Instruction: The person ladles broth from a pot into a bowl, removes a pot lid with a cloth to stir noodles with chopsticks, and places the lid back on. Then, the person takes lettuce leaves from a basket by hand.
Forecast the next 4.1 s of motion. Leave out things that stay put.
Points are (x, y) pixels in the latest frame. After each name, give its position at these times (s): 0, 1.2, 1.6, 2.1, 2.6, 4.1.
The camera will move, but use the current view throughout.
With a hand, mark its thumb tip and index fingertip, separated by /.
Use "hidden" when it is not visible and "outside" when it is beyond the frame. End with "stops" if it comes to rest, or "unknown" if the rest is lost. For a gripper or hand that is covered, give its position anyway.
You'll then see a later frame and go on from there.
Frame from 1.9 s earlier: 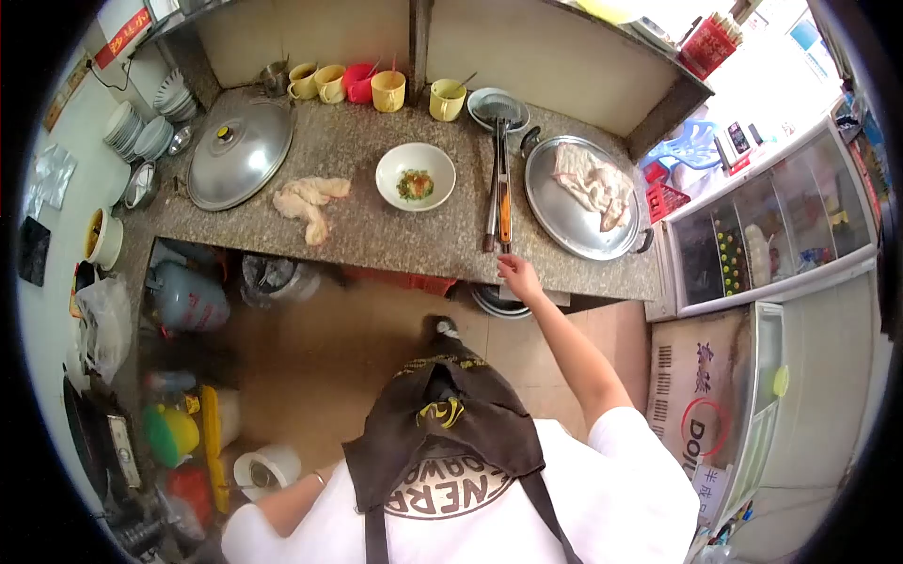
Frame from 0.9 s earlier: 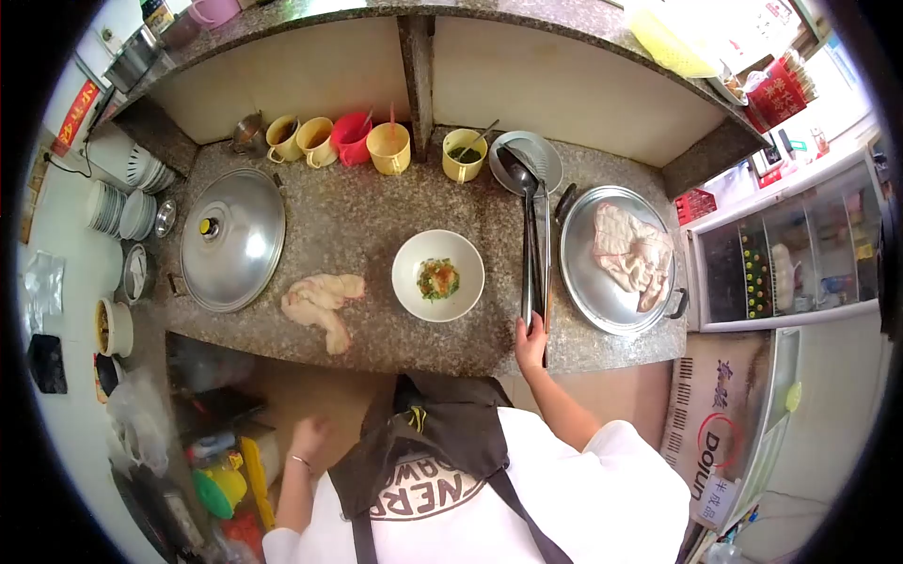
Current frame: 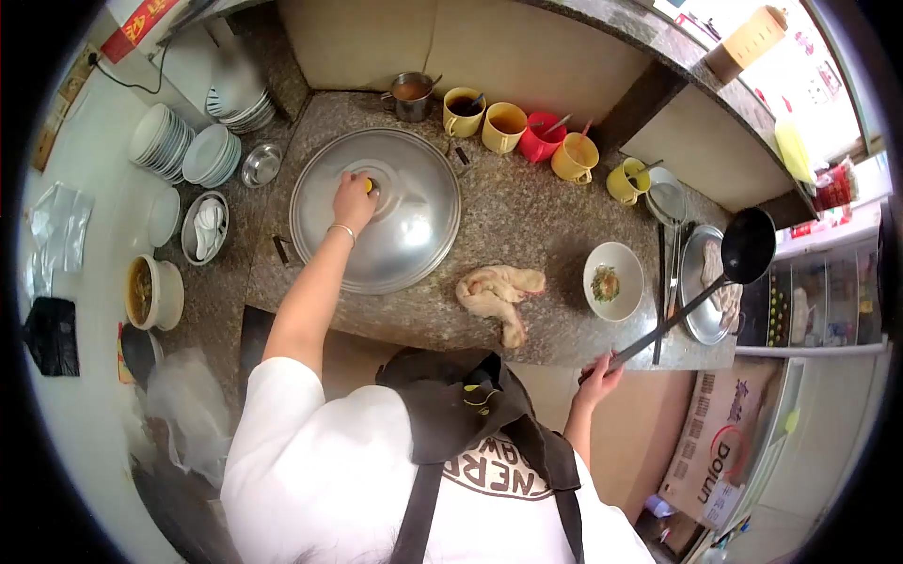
black ladle with long metal handle: (694, 302) (400, 250) (370, 257) (399, 223) (373, 251) (661, 379)
metal pot lid with yellow knob: (375, 209) (232, 352) (236, 340) (238, 334) (233, 344) (333, 311)
left hand: (375, 193)/(369, 176) (194, 356)/(181, 346) (199, 347)/(186, 337) (202, 342)/(191, 331) (199, 348)/(188, 337) (314, 314)/(309, 294)
right hand: (607, 355)/(614, 351) (421, 255)/(420, 256) (411, 263)/(409, 256) (421, 239)/(424, 225) (442, 280)/(437, 267) (643, 447)/(649, 429)

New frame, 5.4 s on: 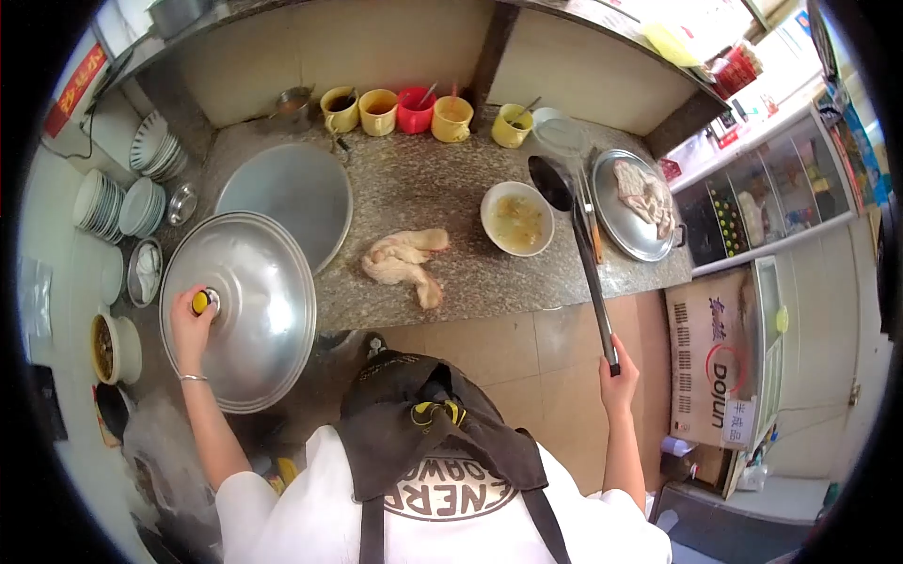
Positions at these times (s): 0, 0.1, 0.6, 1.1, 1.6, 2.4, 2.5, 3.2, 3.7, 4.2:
black ladle with long metal handle: (583, 247) (563, 229) (323, 213) (323, 228) (390, 209) (569, 268) (575, 268) (508, 240) (402, 210) (542, 251)
metal pot lid with yellow knob: (238, 312) (233, 314) (199, 342) (182, 351) (200, 291) (257, 240) (257, 241) (236, 257) (247, 238) (279, 209)
left hand: (210, 308)/(202, 290) (204, 310)/(196, 294) (175, 345)/(166, 329) (160, 354)/(151, 340) (176, 287)/(170, 272) (231, 226)/(233, 207) (232, 226)/(234, 207) (213, 244)/(211, 226) (233, 218)/(231, 202) (269, 194)/(269, 179)
right hand: (606, 356)/(616, 334) (591, 348)/(600, 324) (358, 243)/(357, 229) (345, 237)/(344, 234) (471, 285)/(464, 265) (577, 370)/(586, 351) (582, 371)/(592, 352) (545, 354)/(548, 332) (454, 307)/(457, 282) (542, 372)/(556, 348)

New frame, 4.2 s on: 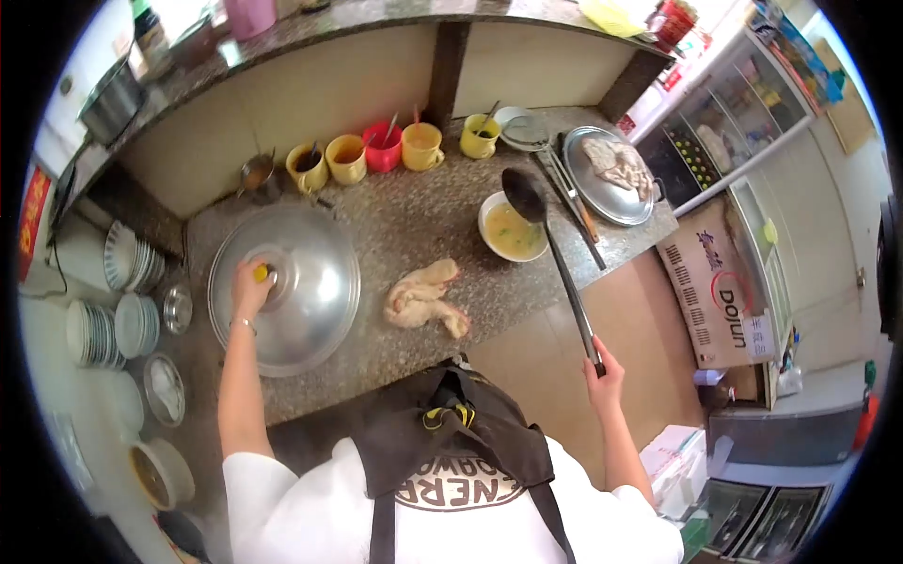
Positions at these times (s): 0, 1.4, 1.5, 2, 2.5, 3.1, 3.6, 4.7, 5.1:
black ladle with long metal handle: (556, 257) (567, 168) (566, 172) (574, 179) stops
pair of long dark chopsticks: (574, 216) (574, 216) (574, 216) (574, 216) (574, 216) (571, 224) (592, 228) (701, 198) (721, 183)
left hand: (270, 279)/(264, 263) (463, 362)/(464, 367) (465, 366)/(465, 369) (485, 430)/(488, 433) (541, 363)/(538, 369) (599, 259)/(588, 267) (620, 269)/(616, 277) (639, 223)/(635, 225) (638, 165)/(629, 151)
right hand: (589, 363)/(595, 339) (606, 237)/(609, 218) (605, 239)/(608, 221) (607, 270)/(612, 253) (629, 330)/(626, 322) (665, 313)/(662, 310) (669, 302)/(665, 298) (736, 215)/(726, 213) (755, 210)/(746, 206)

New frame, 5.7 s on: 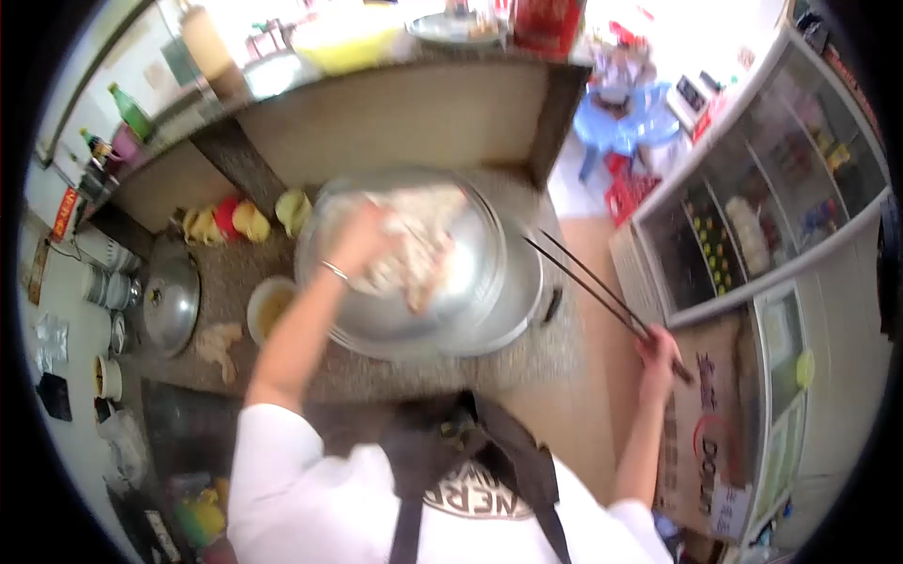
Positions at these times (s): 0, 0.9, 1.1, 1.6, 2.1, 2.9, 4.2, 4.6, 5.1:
large domed metal pot lid: (401, 262) (226, 358) (228, 350) (232, 345) (237, 343) (244, 341) (454, 282) stops
white cloth with red trim: (406, 240) (205, 347) (208, 340) (210, 331) (216, 327) (226, 326) (464, 269) (456, 268) (456, 268)
pair of long dark chopsticks: (607, 300) (474, 312) (497, 279) (503, 281) (506, 327) (507, 293) (623, 386) (609, 355) (618, 322)
left hand: (396, 240)/(391, 216) (189, 348)/(175, 335) (190, 344)/(176, 331) (193, 336)/(181, 319) (197, 332)/(187, 312) (205, 330)/(196, 307) (466, 272)/(464, 251) (431, 309)/(423, 284) (332, 399)/(295, 387)
right hand: (664, 336)/(654, 330) (489, 312)/(493, 311) (506, 287)/(503, 286) (506, 289)/(506, 287) (531, 324)/(521, 326) (505, 298)/(507, 296) (657, 389)/(650, 390) (646, 331)/(639, 337) (685, 276)/(645, 284)

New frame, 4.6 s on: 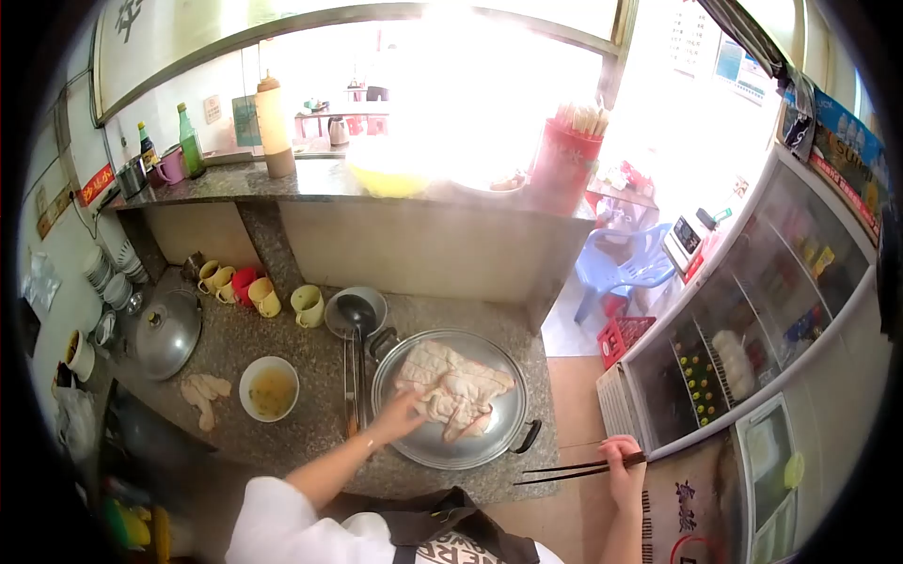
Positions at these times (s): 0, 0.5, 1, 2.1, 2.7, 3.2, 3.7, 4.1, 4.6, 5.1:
pair of long dark chopsticks: (578, 470) (590, 443) (591, 435) (599, 439) (594, 442) (585, 439) (580, 436) (579, 437) (599, 431) (613, 463)
left hand: (425, 418)/(421, 396) (309, 476)/(275, 454) (316, 475)/(277, 452) (318, 474)/(288, 458) (319, 476)/(289, 458) unknown
right hand: (611, 447)/(605, 453) (647, 401)/(613, 410) (646, 392)/(617, 400) (664, 397)/(639, 401) (658, 402)/(632, 403) (650, 395)/(622, 398) (645, 387)/(619, 389) (647, 389)/(621, 391) (682, 428)/(649, 431) unknown

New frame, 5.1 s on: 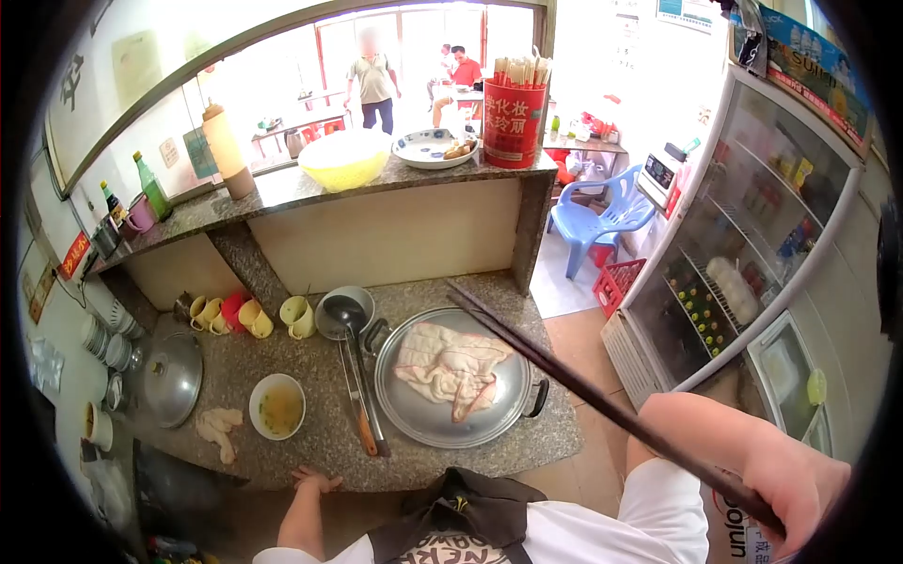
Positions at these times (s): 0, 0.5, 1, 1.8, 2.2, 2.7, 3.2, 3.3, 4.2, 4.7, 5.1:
pair of long dark chopsticks: (607, 403) (593, 429) (582, 431) (572, 417) (564, 411) (574, 400) (578, 410) (573, 420) (539, 444) stops

